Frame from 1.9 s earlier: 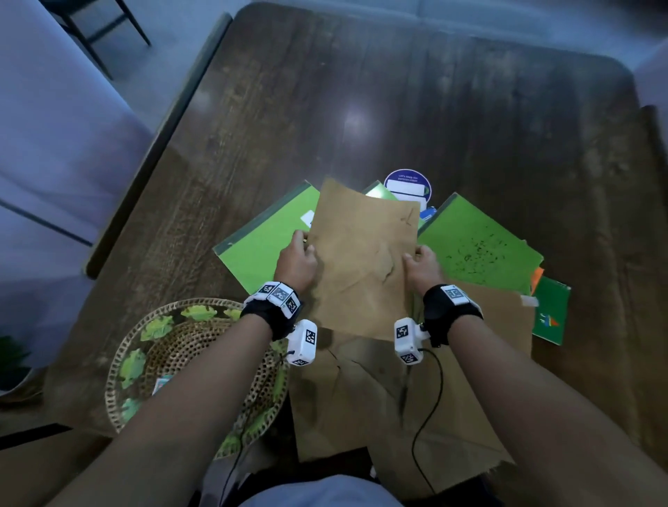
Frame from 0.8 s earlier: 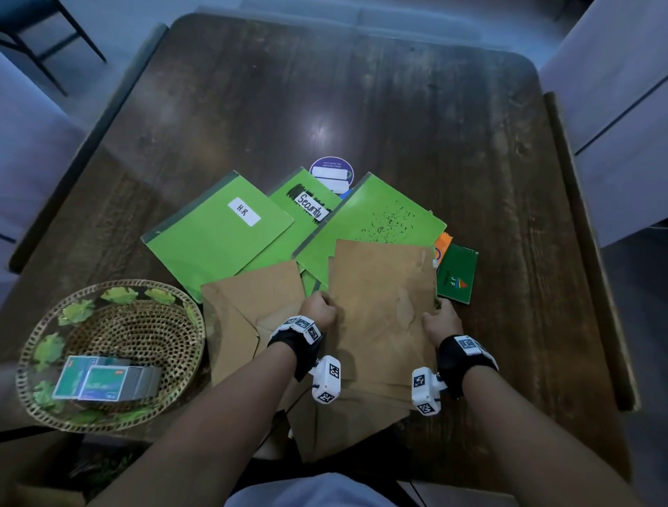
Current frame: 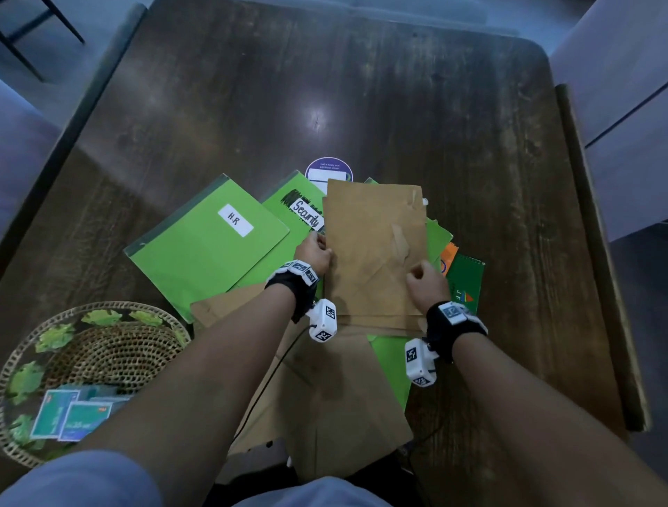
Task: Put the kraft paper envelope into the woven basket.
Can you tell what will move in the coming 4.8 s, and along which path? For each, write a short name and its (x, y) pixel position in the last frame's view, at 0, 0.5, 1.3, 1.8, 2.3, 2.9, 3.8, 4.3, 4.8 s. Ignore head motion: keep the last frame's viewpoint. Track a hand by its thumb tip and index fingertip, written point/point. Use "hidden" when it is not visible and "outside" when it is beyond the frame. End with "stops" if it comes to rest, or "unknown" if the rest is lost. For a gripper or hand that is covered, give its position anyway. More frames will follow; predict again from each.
kraft paper envelope: (339, 402) (341, 384) (295, 399) (301, 337) (371, 262) (375, 257) (377, 257) (377, 257) hidden
kraft paper envelope: (261, 382) (261, 382) (261, 382) (261, 382) (261, 382) (261, 382) (237, 366) (275, 299) (346, 257)
left hand: (330, 250)/(326, 245) (284, 348)/(270, 339) (235, 391)/(216, 377) (234, 312)/(228, 303) (324, 256)/(322, 244) (318, 246)/(312, 233) (203, 305)/(200, 298) (247, 281)/(245, 274) (304, 236)/(303, 229)
right hand: (409, 277)/(409, 277) (370, 347)/(377, 346) (324, 383)/(323, 384) (343, 314)/(343, 310) (419, 253)/(420, 234) (409, 251)/(418, 232) (293, 313)/(299, 312) (340, 264)/(339, 262) (401, 248)/(402, 229)

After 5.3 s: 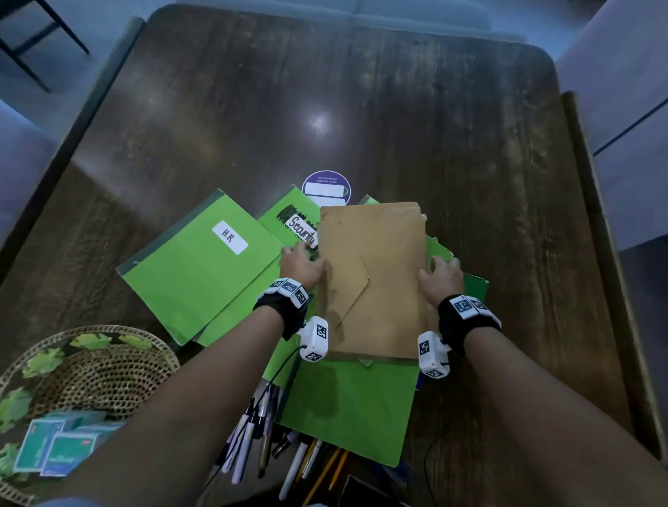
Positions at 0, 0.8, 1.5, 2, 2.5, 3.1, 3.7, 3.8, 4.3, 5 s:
kraft paper envelope: (372, 282) (349, 280) (225, 288) (232, 281) (255, 281) (117, 304) (33, 352) (42, 356) (65, 340) (86, 336)
left hand: (323, 262)/(309, 249) (314, 270)/(294, 247) (209, 279)/(214, 260) (216, 277)/(219, 249) (228, 282)/(235, 264) (94, 303)/(96, 280) (27, 351)/(36, 329) (30, 360)/(43, 340) (28, 349)/(33, 339) (25, 351)/(13, 332)
right hand: (422, 271)/(432, 263) (393, 280)/(397, 261) (309, 280)/(308, 279) (309, 277)/(303, 277) (324, 293)/(310, 278) (235, 296)/(214, 270) (120, 366)/(106, 342) (124, 371)/(116, 346) (139, 345)/(148, 324) (150, 335)/(167, 322)

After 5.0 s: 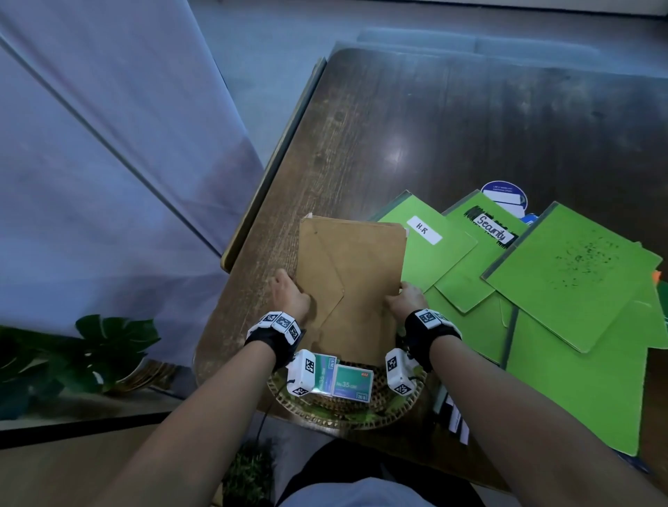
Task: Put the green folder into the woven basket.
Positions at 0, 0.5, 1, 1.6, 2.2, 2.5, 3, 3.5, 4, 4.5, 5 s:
kraft paper envelope: (350, 290) (356, 222) stops
green folder with black speckles: (572, 274) (572, 274) (555, 278) (538, 280) (500, 243) (433, 237) (353, 281) (353, 290) (352, 292) (356, 294) (352, 291)
left hand: (301, 296)/(291, 280) (427, 271)/(418, 275) (533, 268)/(519, 268) (529, 257)/(520, 248) (483, 237)/(473, 227) (398, 239)/(392, 228) (308, 289)/(304, 280) (315, 295)/(292, 279) (314, 293)/(298, 292) (354, 272)/(349, 246) (530, 288)/(513, 276)
right hand: (386, 298)/(391, 291) (472, 290)/(480, 285) (596, 306)/(619, 302) (619, 293)/(635, 293) (594, 257)/(597, 246) (502, 248)/(511, 234) (400, 291)/(399, 280) (396, 303)/(401, 289) (406, 302)/(408, 280) (420, 291)/(434, 274) (564, 302)/(573, 297)

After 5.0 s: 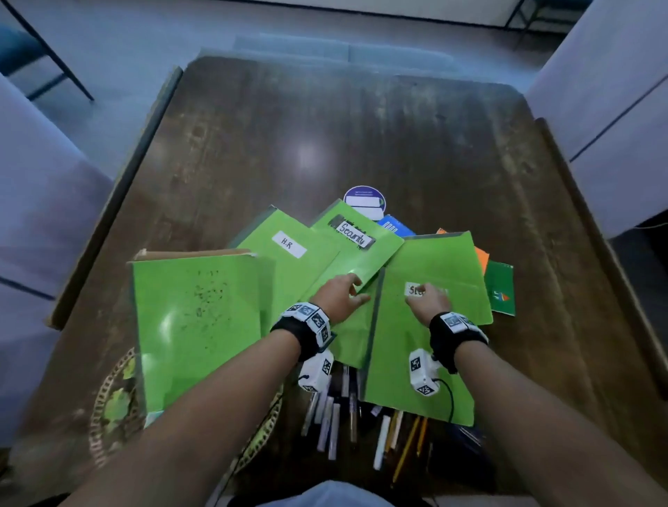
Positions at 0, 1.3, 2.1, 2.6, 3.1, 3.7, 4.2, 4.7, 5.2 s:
green folder labeled SECURITY: (420, 340) (408, 298) (207, 329) (194, 310) (206, 335) (210, 332) (214, 331) (200, 332) (201, 325)
left hand: (370, 295)/(360, 284) (369, 262)/(363, 256) (138, 328)/(124, 306) (126, 310)/(104, 275) (150, 343)/(134, 321) (160, 344)/(129, 315) (163, 343)/(130, 314) (218, 307)/(208, 284) (410, 277)/(395, 270)
right hand: (408, 299)/(418, 292) (443, 283)/(456, 275) (259, 315)/(269, 288) (248, 303)/(265, 278) (248, 330)/(261, 309) (248, 329)/(266, 304) (248, 331)/(269, 302) (273, 306)/(281, 289) (420, 291)/(435, 285)

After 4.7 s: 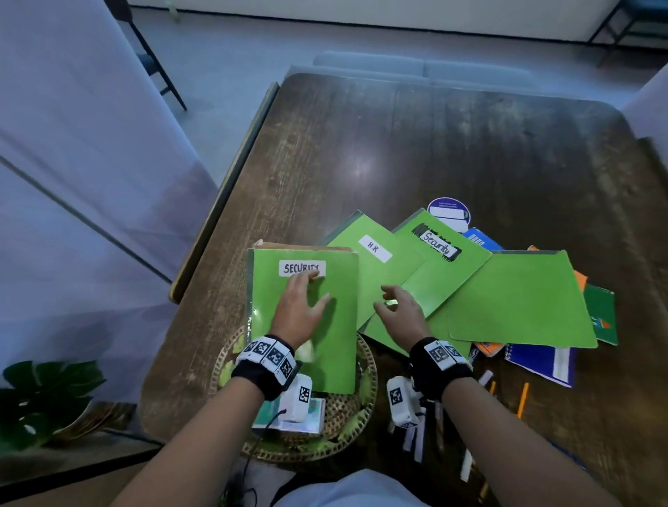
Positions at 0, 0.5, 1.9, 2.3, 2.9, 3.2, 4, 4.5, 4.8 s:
plain green folder: (519, 298) (519, 298) (530, 239) (561, 208) (361, 260) (312, 293) (307, 322) (306, 320) (301, 306)
left hand: (329, 296)/(319, 275) (512, 289)/(491, 281) (509, 216)/(503, 220) (509, 217)/(503, 176) (304, 272)/(305, 253) (257, 309)/(256, 286) (262, 325)/(240, 301) (280, 309)/(274, 287) (366, 291)/(366, 289)
right hand: (376, 302)/(381, 288) (516, 306)/(530, 302) (590, 255)/(604, 252) (627, 241)/(644, 229) (418, 280)/(421, 269) (360, 305)/(362, 298) (357, 334)/(357, 331) (354, 322)/(364, 304) (413, 305)/(413, 300)

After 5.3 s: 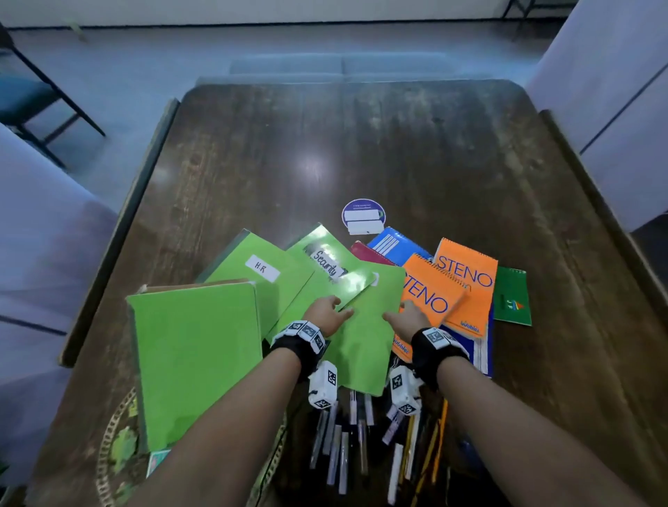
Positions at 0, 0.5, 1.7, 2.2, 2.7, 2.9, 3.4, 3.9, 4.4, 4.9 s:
green folder labeled H.R: (360, 329) (377, 317) (315, 285) (217, 345) (222, 353) (223, 355) (207, 364) (201, 359) stops
left hand: (354, 309)/(339, 300) (363, 309)/(354, 302) (246, 290)/(243, 284) (137, 361)/(135, 349) (152, 370)/(133, 364) (146, 377)/(134, 368) (208, 306)/(201, 285) (310, 311)/(292, 309) (302, 318)/(283, 318) (307, 321)/(282, 314)
right hand: (386, 315)/(397, 308) (412, 309)/(407, 300) (371, 292)/(382, 269) (264, 335)/(275, 310) (262, 350)/(269, 337) (262, 353)/(268, 344) (298, 305)/(308, 293) (354, 268)/(361, 260) (345, 274)/(356, 262) (349, 262)/(363, 245)

